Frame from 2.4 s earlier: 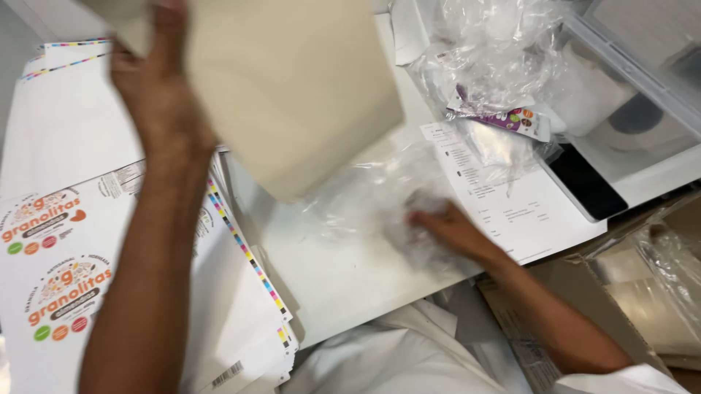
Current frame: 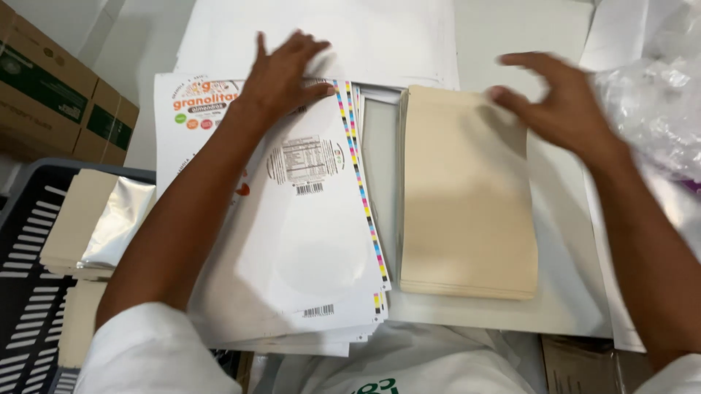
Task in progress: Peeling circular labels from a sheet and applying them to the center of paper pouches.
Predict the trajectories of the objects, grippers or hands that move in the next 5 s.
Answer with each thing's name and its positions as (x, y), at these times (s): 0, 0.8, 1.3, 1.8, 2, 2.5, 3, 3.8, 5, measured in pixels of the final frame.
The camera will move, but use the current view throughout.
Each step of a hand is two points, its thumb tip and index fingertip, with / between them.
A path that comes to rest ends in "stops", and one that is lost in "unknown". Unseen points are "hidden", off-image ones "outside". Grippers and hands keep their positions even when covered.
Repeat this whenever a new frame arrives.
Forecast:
stack of kraft paper pouches: (467, 193) (457, 218) (452, 233) (459, 262) stops
stack of printed label sheets: (274, 213) (272, 221) (270, 238) (262, 246) stops
printed label sheet: (272, 206) (271, 208) (269, 227) (259, 235) (259, 235) (267, 237) (261, 238) (255, 225) (255, 225)
kraft paper pouch: hidden hidden hidden (445, 269) (445, 269) (445, 269) (445, 269) (445, 269) (471, 241)
round nutrition label: (307, 162) (314, 169) (307, 191) (273, 224) (273, 224) (288, 227) (297, 232) (423, 231) (460, 204)
round nutrition label: hidden (294, 101) (285, 118) (280, 122) (280, 122) (268, 126) (301, 132) (294, 120) (294, 120)
round granolitas logo label: (206, 102) (207, 112) (196, 138) (191, 138) (191, 138) (180, 163) (212, 149) (204, 130) (204, 130)
round granolitas logo label: hidden (219, 189) (216, 219) (199, 219) (199, 219) (197, 248) (215, 232) (200, 210) (200, 210)
left hand: (328, 90)/(322, 41) (185, 93)/(168, 131) (185, 122)/(176, 146) (338, 151)/(334, 133) (380, 187)/(359, 184) (349, 203)/(332, 181) (329, 214)/(336, 210) (441, 262)/(430, 217) (417, 155)/(413, 127)
right hand: (495, 92)/(504, 61) (411, 126)/(434, 118) (410, 138)/(436, 122) (417, 154)/(429, 118) (417, 185)/(416, 165) (353, 239)/(345, 223) (340, 217)/(329, 201) (465, 194)/(462, 226) (453, 270)/(448, 219)

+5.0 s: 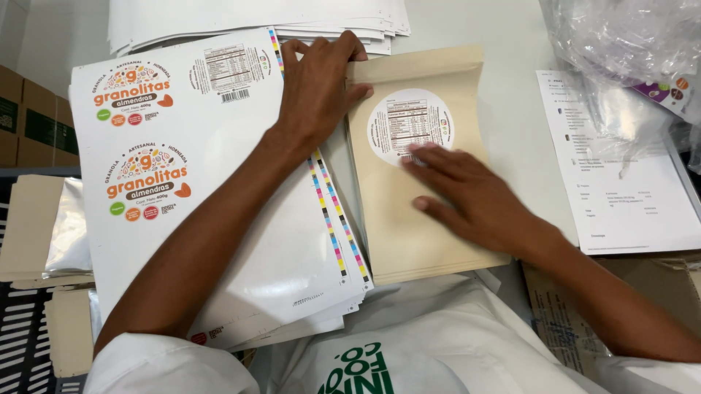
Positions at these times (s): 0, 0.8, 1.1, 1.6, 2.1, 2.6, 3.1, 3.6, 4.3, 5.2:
printed label sheet: (214, 188) (216, 195) (232, 195) (216, 201) (218, 202) (219, 202) (219, 193) (216, 213) stops
kraft paper pouch: (425, 162) (546, 171) (555, 170) stops
kraft paper pouch: hidden (428, 166) (428, 166) (428, 166) (428, 166) (428, 166) (428, 166) (428, 166) (428, 166) (441, 149)
round nutrition label: (411, 128) (532, 139) stops
round nutrition label: (230, 70) (240, 66) (241, 80) (232, 96) (234, 87) (236, 85) (188, 64) (357, 123) (414, 124) (434, 115)
round granolitas logo label: (131, 94) (132, 99) (138, 115) (131, 123) (140, 117) (141, 103) (115, 90) (148, 134) stops
round granolitas logo label: (148, 183) (144, 184) (176, 194) (155, 213) (150, 212) (147, 207) (160, 209) (165, 230) stops
left hand: (370, 93)/(358, 61) (264, 47)/(247, 38) (264, 54)/(245, 38) (320, 153)/(285, 99) (289, 131)/(270, 90) (261, 102)/(265, 97) (146, 74)/(149, 78) (383, 168)/(370, 117) (382, 99)/(372, 98) (400, 69)/(383, 38)
right hand: (419, 201)/(409, 153) (553, 114)/(560, 93) (414, 107)/(412, 82) (347, 124)/(338, 116) (286, 114)/(278, 114) (283, 122)/(272, 98) (282, 120)/(299, 109) (395, 94)/(407, 137) (445, 97)/(457, 120) (490, 154)/(514, 129)

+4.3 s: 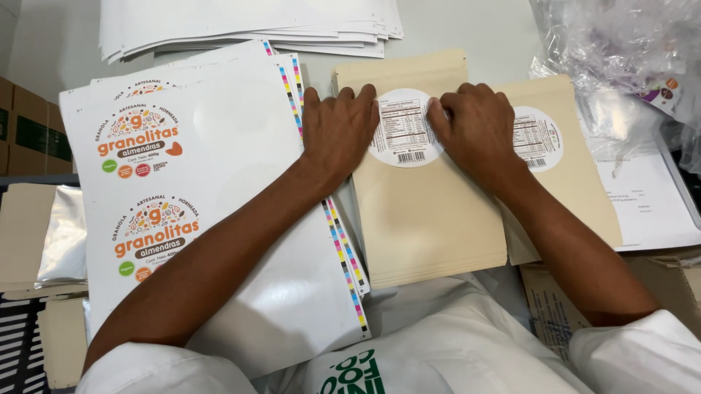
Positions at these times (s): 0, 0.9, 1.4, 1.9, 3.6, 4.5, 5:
printed label sheet: (208, 219) (208, 219) (208, 219) (208, 219) (176, 232) (190, 239) (161, 277)
kraft paper pouch: (553, 170) (553, 170) (553, 170) hidden (539, 177) stops
kraft paper pouch: (422, 166) (432, 153) (541, 178) hidden (390, 160) stops
round nutrition label: (405, 128) (423, 120) (526, 147) hidden hidden hidden hidden
round granolitas logo label: (138, 142) (138, 142) (138, 142) (138, 142) (154, 112) (41, 98) (367, 106)
round granolitas logo label: (156, 239) (156, 239) (156, 239) (156, 239) (109, 223) (108, 220) (117, 229)
left hand: (373, 103)/(363, 102) (389, 74)/(371, 43) (399, 113)/(392, 69) (566, 141)/(545, 95) unknown
right hand: (436, 101)/(449, 123) (481, 157)/(505, 132) (565, 171)/(602, 176) unknown

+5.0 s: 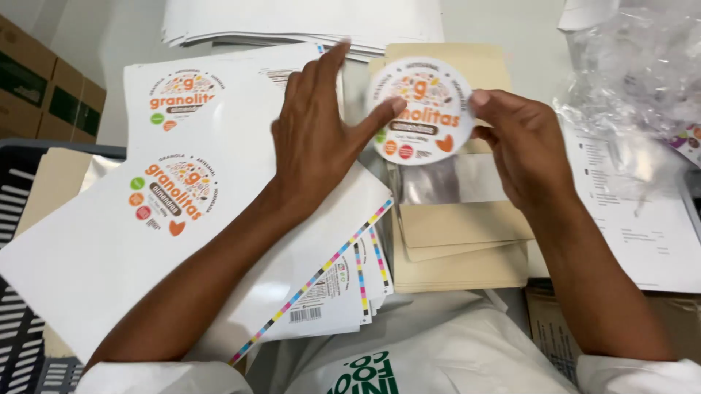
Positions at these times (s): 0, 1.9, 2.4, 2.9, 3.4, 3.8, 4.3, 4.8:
printed label sheet: (203, 246) (219, 226) (163, 208) (188, 69) (264, 80) outside (306, 4) (306, 4)
round granolitas logo label: (419, 112) (573, 161) stops
round granolitas logo label: (172, 195) (168, 196) (137, 151) outside outside outside (254, 36) (460, 166)
left hand: (400, 105)/(359, 65) (148, 174)/(107, 160) (145, 81)/(133, 63) outside outside outside (294, 57)/(291, 28) (440, 127)/(425, 105)
right hand: (469, 98)/(451, 103) (522, 120)/(531, 92) (250, 92)/(245, 70) outside (314, 21)/(335, 31) (350, 18)/(346, 24) (354, 12)/(320, 40) (477, 144)/(472, 160)

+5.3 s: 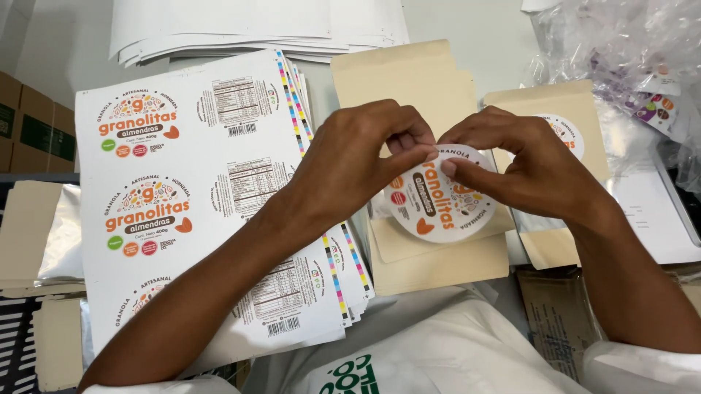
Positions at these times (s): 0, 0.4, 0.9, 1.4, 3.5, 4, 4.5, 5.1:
printed label sheet: (206, 210) (206, 210) (206, 210) (206, 210) (206, 210) (206, 210) (206, 210) (204, 190)
kraft paper pouch: (416, 151) (416, 151) (416, 151) (413, 149) (21, 372) (122, 324) (78, 325) (78, 325)
round granolitas logo label: (440, 193) (423, 132) (404, 114) (397, 116) outside (91, 329) (88, 324) (88, 324)
round nutrition label: (276, 291) (276, 291) (276, 291) (276, 291) (276, 291) (276, 291) (276, 291) (271, 252)
round nutrition label: (252, 187) (252, 187) (252, 187) (252, 187) (252, 187) (252, 187) (252, 187) (246, 171)
left hand: (432, 154)/(427, 146) (384, 118)/(374, 133) (362, 106)/(353, 116) (359, 104)/(327, 92) outside (117, 331)/(108, 361) (105, 198)/(41, 180) (318, 296)/(320, 271)
right hand: (446, 169)/(438, 158) (455, 115)/(462, 132) (434, 94)/(444, 109) (388, 141)/(378, 101) (201, 124)/(187, 103) (320, 87)/(291, 69) (297, 133)/(294, 115) (379, 202)/(368, 222)

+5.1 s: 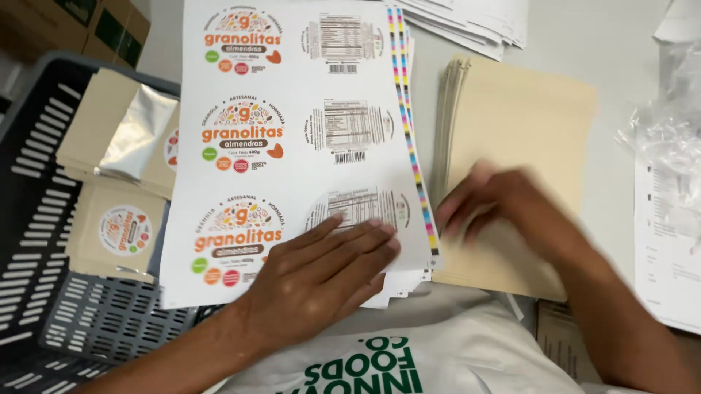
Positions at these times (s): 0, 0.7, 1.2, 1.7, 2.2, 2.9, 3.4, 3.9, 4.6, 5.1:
printed label sheet: (296, 137) (303, 130) (307, 117) (316, 124) (316, 117) (316, 117) (316, 117) (309, 125) (313, 142) (321, 136)
kraft paper pouch: (519, 170) (519, 170) (519, 170) (519, 170) (519, 170) (519, 170) (554, 169) (599, 188) (677, 222) (677, 222)
round nutrition label: (357, 219) (367, 205) (367, 194) (262, 90) (551, 153) (534, 133) (563, 132) (604, 155) (669, 191) (669, 191)
round nutrition label: (347, 128) (354, 114) (360, 100) (354, 98) (363, 100) (363, 100) (363, 100) (351, 101) (368, 127) (369, 123)
left hand: (387, 275)/(397, 251) (403, 244)/(399, 217) (387, 228)/(388, 221) (205, 107)/(228, 98) (501, 123)/(475, 131) (477, 89)/(472, 53) (520, 73)/(515, 51) (404, 265)/(422, 171) (420, 226)/(415, 168) (358, 131)/(363, 126)
right hand: (461, 194)/(439, 212) (413, 234)/(394, 223) (413, 230)/(391, 215) (421, 230)/(431, 169) (577, 141)/(568, 166) (514, 138)/(529, 102) (571, 174)/(599, 151) unknown

